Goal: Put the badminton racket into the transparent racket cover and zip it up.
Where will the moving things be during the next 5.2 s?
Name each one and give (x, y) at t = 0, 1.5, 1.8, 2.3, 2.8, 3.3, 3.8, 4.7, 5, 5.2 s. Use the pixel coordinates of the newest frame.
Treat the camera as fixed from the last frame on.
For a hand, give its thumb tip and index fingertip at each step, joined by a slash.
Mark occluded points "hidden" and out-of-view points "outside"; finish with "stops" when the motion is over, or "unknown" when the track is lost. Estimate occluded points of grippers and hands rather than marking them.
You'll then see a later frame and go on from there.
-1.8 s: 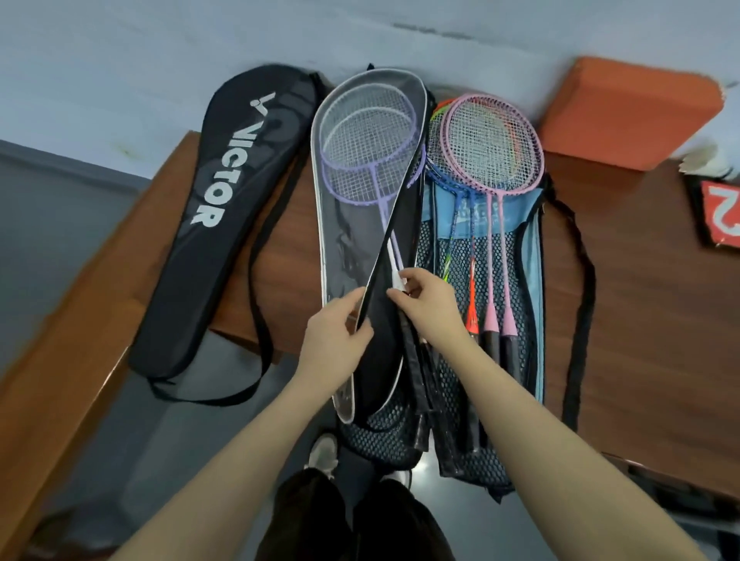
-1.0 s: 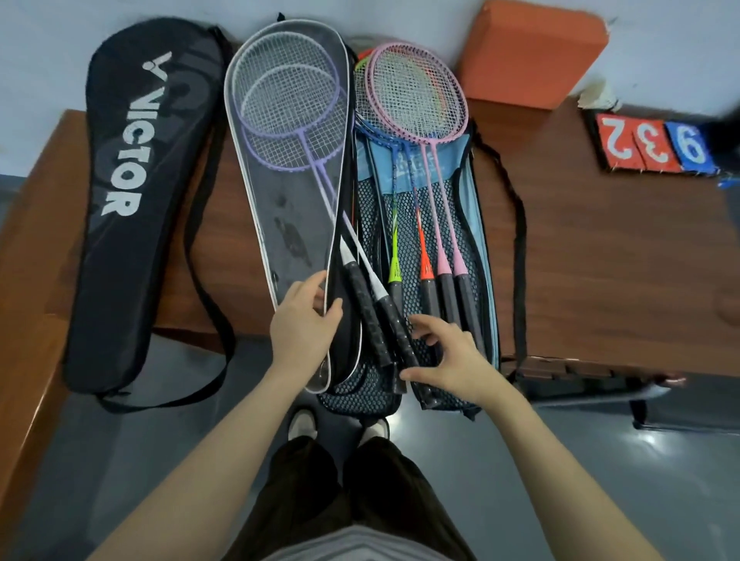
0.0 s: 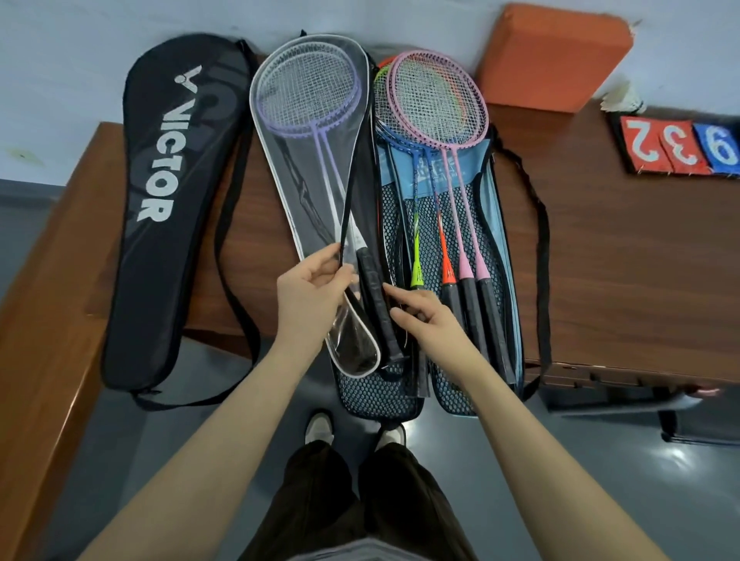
pair of purple and white rackets: (330, 191) (348, 181) (370, 191) (371, 187) (356, 184) (348, 197) (346, 197) (330, 174) (327, 184) (322, 180)
transparent racket cover: (314, 202) (340, 201) (371, 208) (374, 202) (354, 191) (341, 201) (339, 197) (329, 181) (323, 180) (320, 178)
left hand: (350, 269)/(342, 246) (375, 242)/(374, 221) (426, 265)/(428, 247) (410, 272)/(405, 240) (318, 169)/(300, 148) (305, 187)/(296, 187) (315, 133)/(316, 140) (309, 49)/(305, 32) (305, 51)/(301, 35) (299, 48)/(293, 29)
right hand: (392, 309)/(382, 285) (408, 336)/(412, 316) (458, 314)/(458, 293) (461, 282)/(461, 276) (396, 172)/(410, 166) (377, 152)/(386, 154) (369, 131)/(376, 127) (345, 56)/(337, 42) (317, 43)/(319, 32) (310, 43)/(311, 36)

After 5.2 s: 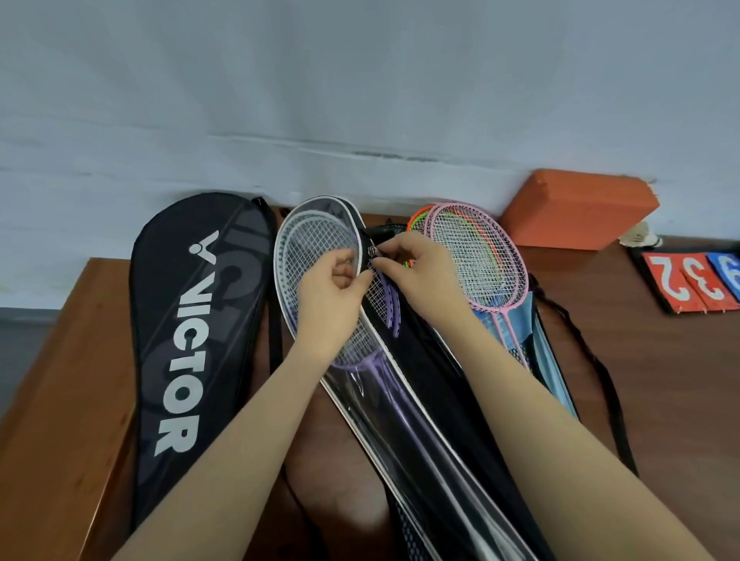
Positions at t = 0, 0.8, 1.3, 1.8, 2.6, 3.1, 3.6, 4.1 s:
pair of purple and white rackets: (407, 426) (414, 440) (424, 442) (421, 443) (417, 413) (418, 409) (429, 413) (444, 458)
transparent racket cover: (405, 422) (411, 423) (421, 424) (419, 428) (415, 402) (418, 409) (439, 415) (457, 479)
left hand: (369, 269)/(359, 247) (370, 243)/(364, 230) (398, 255)/(398, 242) (404, 293)/(403, 284) (426, 328)/(435, 315) (436, 317)/(434, 316) (441, 306)/(439, 303) (496, 412)/(491, 412)
right hand: (377, 259)/(377, 251) (400, 291)/(393, 289) (433, 298)/(429, 297) (432, 308)/(427, 307) (461, 345)/(459, 343) (463, 353)/(460, 350) (512, 415)/(519, 421) (518, 437)/(516, 438)

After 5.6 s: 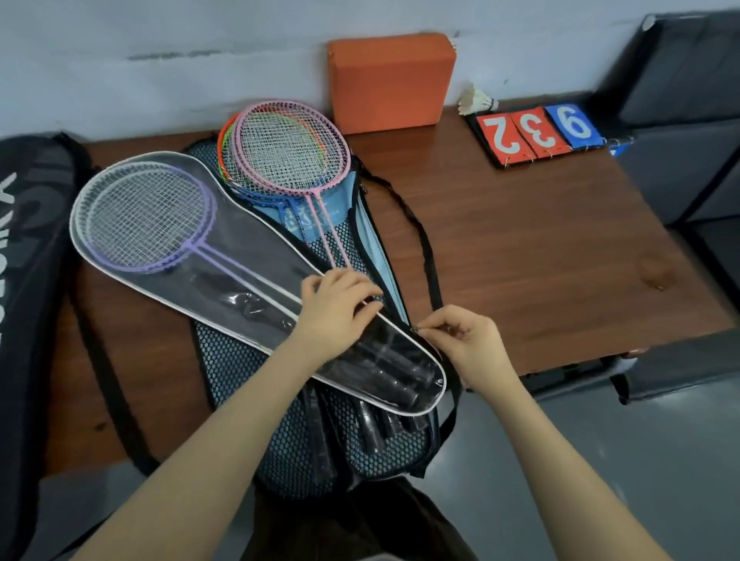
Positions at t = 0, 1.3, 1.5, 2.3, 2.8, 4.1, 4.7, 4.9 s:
pair of purple and white rackets: (245, 278) (240, 274) (234, 286) (207, 298) (62, 298) outside outside (14, 314)
transparent racket cover: (254, 280) (249, 282) (246, 295) (225, 313) (117, 312) (27, 324) (39, 325) (61, 328)
left hand: (377, 294)/(379, 291) (300, 338)/(259, 315) (277, 346)/(240, 312) (220, 359)/(181, 336) (55, 366)/(17, 333) outside outside outside
right hand: (424, 331)/(421, 332) (360, 303)/(357, 277) (347, 329)/(346, 307) (280, 322)/(275, 291) (141, 338)/(132, 308) (29, 352)/(42, 319) (22, 336)/(44, 296) (45, 344)/(68, 302)

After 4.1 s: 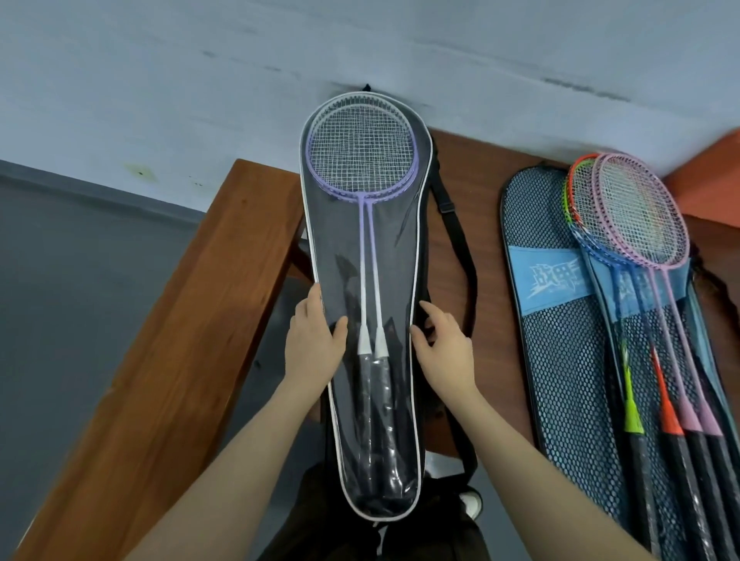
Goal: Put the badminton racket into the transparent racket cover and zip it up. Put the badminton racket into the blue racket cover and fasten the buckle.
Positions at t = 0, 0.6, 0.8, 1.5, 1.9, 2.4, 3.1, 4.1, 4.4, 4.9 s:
pair of purple and white rackets: (369, 266) (377, 271) (398, 282) (397, 276) stops
transparent racket cover: (369, 283) (376, 289) (396, 300) (393, 292) (378, 299) stops
blue mesh racket cover: (567, 353) (567, 353) (567, 353) (567, 353) (567, 353) (567, 353) (567, 344) (565, 353) (537, 350) (579, 336)
pair of pink rackets: (680, 341) (680, 341) (680, 341) (680, 341) (680, 341) (682, 339) (679, 330) (703, 340) stops
pair of green and orange rackets: (636, 335) (636, 335) (636, 335) (636, 335) (636, 335) (653, 338) (676, 335) outside stops
left hand: (343, 315)/(319, 280) (345, 300)/(333, 262) (363, 307)/(350, 269) (466, 322)/(449, 304) (623, 373)/(607, 358) (644, 367)/(629, 333) (629, 350)/(610, 323) (612, 360)/(602, 363) (527, 342)/(506, 324) (542, 301)/(534, 269)
right hand: (412, 325)/(422, 297) (406, 307)/(428, 277) (424, 323)/(449, 292) (517, 339)/(516, 325) (647, 378)/(661, 363) (666, 378)/(682, 353) (636, 377)/(658, 363) (626, 330)/(628, 317) (582, 328)/(586, 304) (627, 299)/(622, 272)

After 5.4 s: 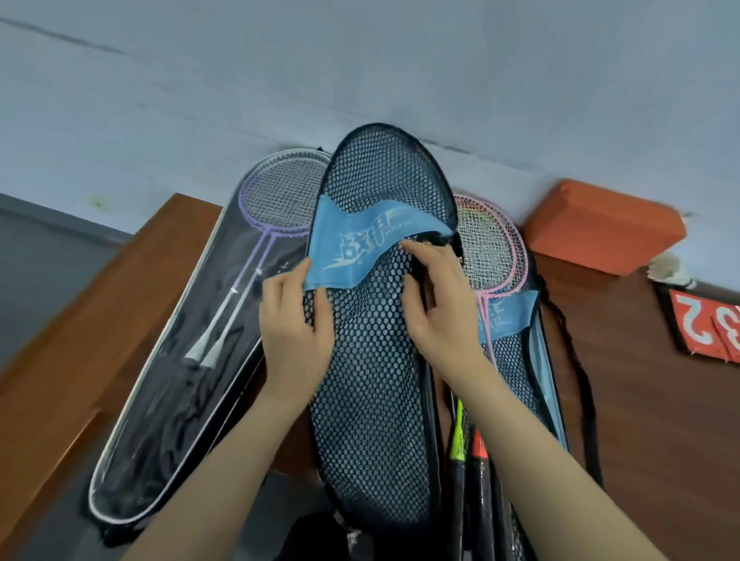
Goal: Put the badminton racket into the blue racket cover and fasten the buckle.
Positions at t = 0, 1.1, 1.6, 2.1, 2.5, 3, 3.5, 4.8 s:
blue mesh racket cover: (370, 312) (383, 353) (388, 360) (411, 362) (406, 358) (402, 346) (399, 342) (408, 361)
pair of pink rackets: (490, 347) (490, 347) (490, 347) (490, 347) (490, 347) (495, 358) (500, 352) (576, 375)
left hand: (321, 287)/(307, 260) (407, 376)/(402, 349) (385, 360)/(392, 319) (424, 321)/(430, 298) (388, 334)/(399, 309) (417, 330)/(420, 294) (420, 319)/(413, 286) (444, 327)/(438, 289)
right hand: (410, 275)/(406, 242) (419, 347)/(409, 323) (421, 360)/(420, 330) (460, 352)/(463, 324) (453, 356)/(453, 338) (491, 357)/(503, 346) (500, 360)/(498, 358) (564, 367)/(573, 339)

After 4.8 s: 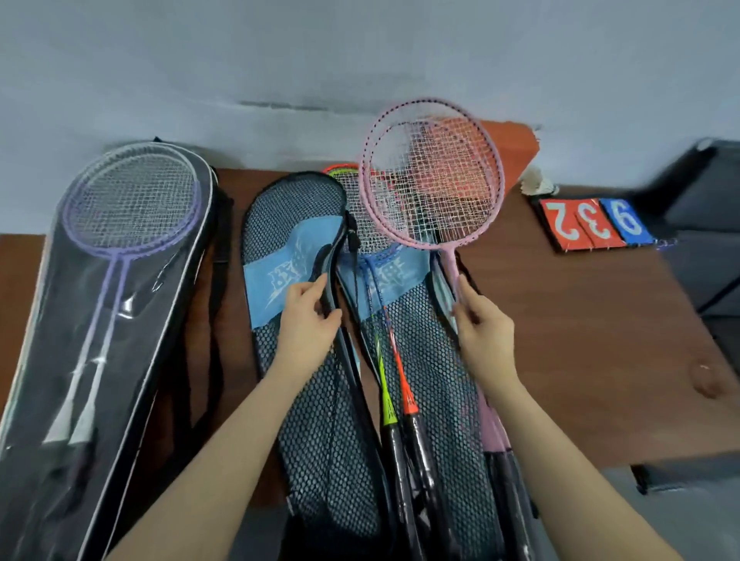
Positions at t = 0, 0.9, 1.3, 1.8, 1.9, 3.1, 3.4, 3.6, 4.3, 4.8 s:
blue mesh racket cover: (310, 353) (342, 376) (333, 384) (331, 393) (329, 392) (356, 429) (345, 419) (321, 383) (250, 338) (249, 328)
pair of pink rackets: (467, 312) (475, 386) (503, 410) (515, 452) (518, 454) (469, 477) (415, 444) (378, 417) (297, 368) (287, 349)
left hand: (338, 306)/(322, 268) (335, 319)/(343, 285) (316, 304)/(299, 288) (359, 338)/(346, 306) (361, 349)/(340, 308) (367, 381)/(362, 352) (354, 402)/(353, 370) (317, 366)/(315, 336) (267, 335)/(279, 307) (244, 330)/(254, 308)
right hand: (458, 306)/(459, 277) (465, 391)/(458, 365) (489, 409)/(478, 383) (489, 437)/(485, 406) (493, 437)/(489, 408) (448, 458)/(440, 427) (398, 427)/(391, 396) (362, 388)/(362, 360) (301, 357)/(302, 335) (289, 336)/(291, 324)

